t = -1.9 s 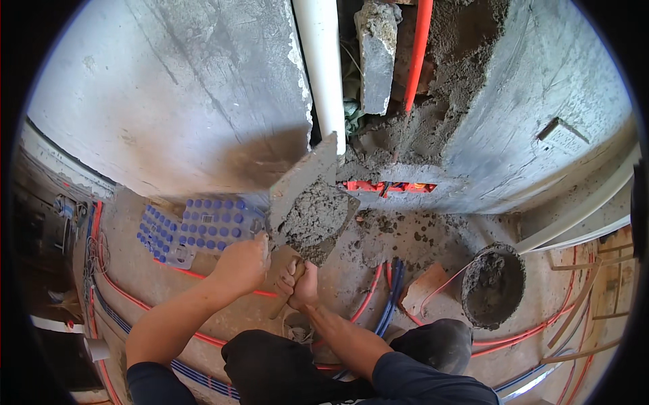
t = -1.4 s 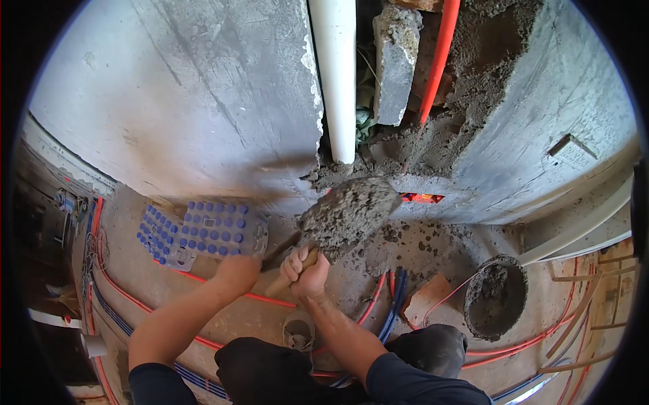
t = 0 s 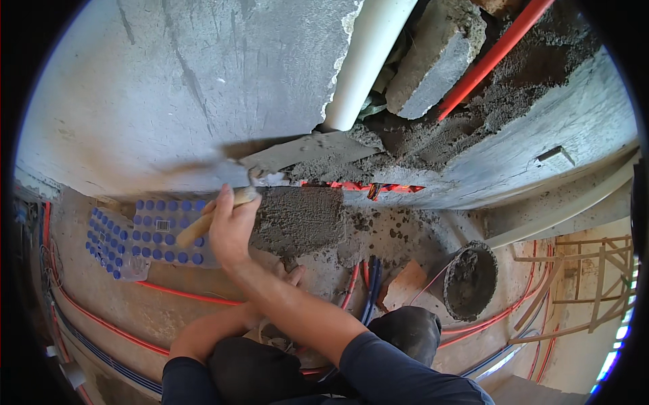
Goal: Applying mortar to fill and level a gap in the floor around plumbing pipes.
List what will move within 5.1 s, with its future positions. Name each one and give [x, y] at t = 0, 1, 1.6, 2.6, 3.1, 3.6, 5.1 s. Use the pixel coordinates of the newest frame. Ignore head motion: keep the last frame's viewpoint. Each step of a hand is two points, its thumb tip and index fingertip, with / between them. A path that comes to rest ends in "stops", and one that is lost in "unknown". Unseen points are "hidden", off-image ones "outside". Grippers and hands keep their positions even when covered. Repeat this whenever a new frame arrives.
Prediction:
wooden-handled steel trowel: [294, 159] [319, 165] [297, 180] [312, 223] [357, 175] [439, 171] [362, 195]
left hand: [294, 270]/[292, 262] [303, 273]/[301, 274] [304, 270]/[299, 271] [307, 273]/[300, 275] [315, 264]/[310, 271] [314, 265]/[309, 271] [306, 273]/[301, 272]
right hand: [227, 189]/[233, 195] [278, 212]/[283, 214] [266, 194]/[264, 198] [342, 253]/[350, 239] [394, 195]/[406, 190] [456, 205]/[465, 201] [393, 222]/[394, 206]

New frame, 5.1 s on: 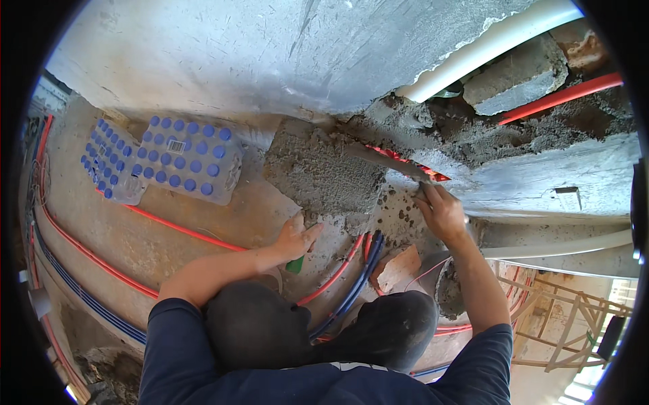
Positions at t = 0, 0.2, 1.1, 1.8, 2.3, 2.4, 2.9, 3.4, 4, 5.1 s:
wooden-handled steel trowel: [398, 167] [420, 186] [439, 168] [435, 163] [393, 166] [404, 163] [431, 165] [451, 178] [406, 165] [332, 194]
green-handled mortar hawk: [322, 174] [322, 177] [338, 180] [337, 181] [336, 184] [338, 179] [339, 178] [340, 179] [316, 190] [322, 210]
left hand: [319, 229]/[313, 227] [317, 228]/[311, 227] [341, 228]/[336, 229] [339, 228]/[336, 227] [341, 229]/[336, 227] [341, 229]/[337, 228] [342, 228]/[338, 228] [340, 228]/[334, 227] [307, 244]/[303, 243] [297, 251]/[298, 240]
right hand: [420, 201]/[424, 186] [434, 217]/[438, 203] [462, 200]/[464, 191] [460, 197]/[460, 186] [424, 189]/[426, 180] [430, 191]/[434, 183] [452, 202]/[456, 200] [465, 217]/[471, 208] [412, 212]/[420, 193] [370, 224]/[372, 205]

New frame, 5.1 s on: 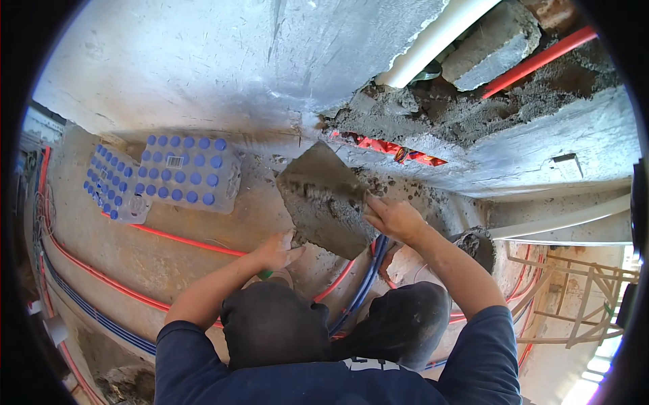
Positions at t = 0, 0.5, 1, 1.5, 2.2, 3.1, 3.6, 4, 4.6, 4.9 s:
wooden-handled steel trowel: [330, 190] [370, 206] [425, 185] [374, 184] [343, 197] [369, 134] [371, 128] [413, 108] [375, 190] [336, 153]
green-handled mortar hawk: [322, 208] [348, 233] [313, 198] [326, 211] [311, 205] [297, 172] [297, 174] [298, 172] [300, 173] [291, 178]
left hand: [302, 251]/[302, 240] [299, 244]/[300, 238] [279, 251]/[284, 241] [299, 255]/[301, 242] [302, 244]/[292, 237] [304, 219]/[299, 233] [305, 218]/[300, 227] [304, 218]/[295, 224] [307, 218]/[298, 225] [298, 224]/[293, 232]
right hand: [371, 216]/[370, 196] [407, 215]/[414, 203] [438, 233]/[442, 222] [403, 217]/[404, 207] [371, 224]/[373, 216] [399, 182]/[399, 173] [418, 157]/[423, 152] [455, 150]/[460, 143] [409, 210]/[414, 194] [357, 211]/[363, 200]

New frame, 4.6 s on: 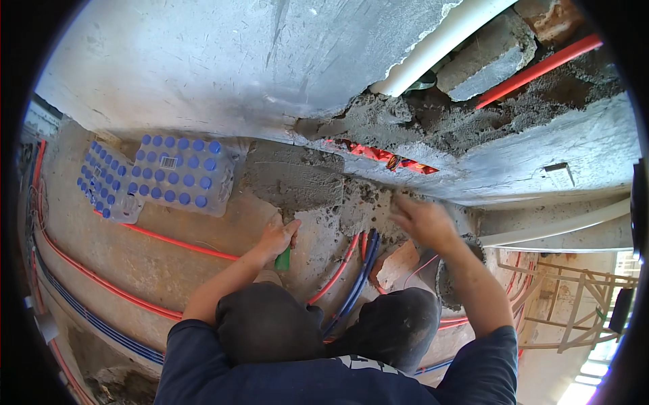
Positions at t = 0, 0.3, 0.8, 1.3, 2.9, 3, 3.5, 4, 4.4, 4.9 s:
wooden-handled steel trowel: [367, 197] [330, 160] [331, 129] [256, 128] [422, 108] [429, 103] [366, 158] [361, 176] [332, 132] [313, 139]
green-handled mortar hawk: [293, 178] [285, 183] [265, 204] [264, 200] [308, 182] [306, 183] [303, 188] [276, 192] [307, 206] [311, 195]
left hand: [299, 223]/[290, 230] [290, 229]/[285, 237] [264, 247]/[260, 250] [273, 238]/[268, 241] [309, 227]/[302, 235] [309, 227]/[302, 235] [304, 232]/[298, 239] [286, 238]/[281, 240] [287, 218]/[281, 225] [277, 205]/[275, 216]
right hand: [400, 217]/[405, 202] [349, 217]/[355, 206] [314, 154]/[313, 158] [285, 162]/[284, 166] [449, 160]/[456, 156] [450, 164]/[457, 160] [394, 198]/[399, 189] [343, 201]/[337, 209] [308, 150]/[297, 158] [291, 185]/[287, 194]

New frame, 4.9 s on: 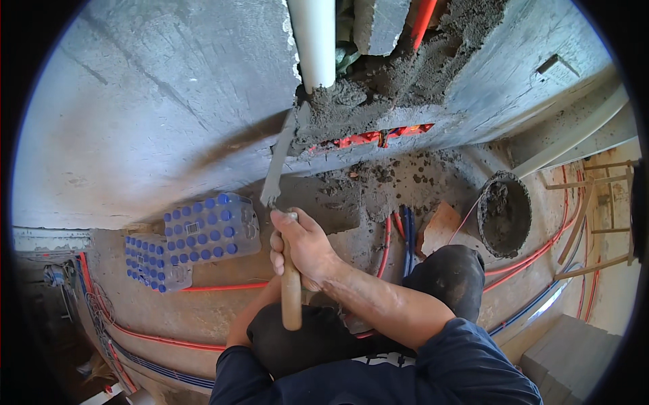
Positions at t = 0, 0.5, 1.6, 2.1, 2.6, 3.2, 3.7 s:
wooden-handled steel trowel: [277, 167] [290, 160] [312, 193] [320, 164] [319, 151] [327, 159] [339, 133]
green-handled mortar hawk: [322, 202] [320, 206] [288, 206] [299, 197] [299, 196] [300, 197] [309, 196]
left hand: [294, 225]/[299, 234] [278, 212]/[287, 222] [318, 233]/[318, 241] [318, 231]/[318, 240] [320, 231]/[315, 238] [320, 231]/[319, 242] [326, 236]/[320, 242]
right hand: [276, 216]/[278, 224] [281, 191]/[276, 202] [345, 211]/[350, 200] [351, 170]/[355, 159] [356, 155]/[357, 145] [370, 167]/[370, 158] [392, 143]/[393, 135]

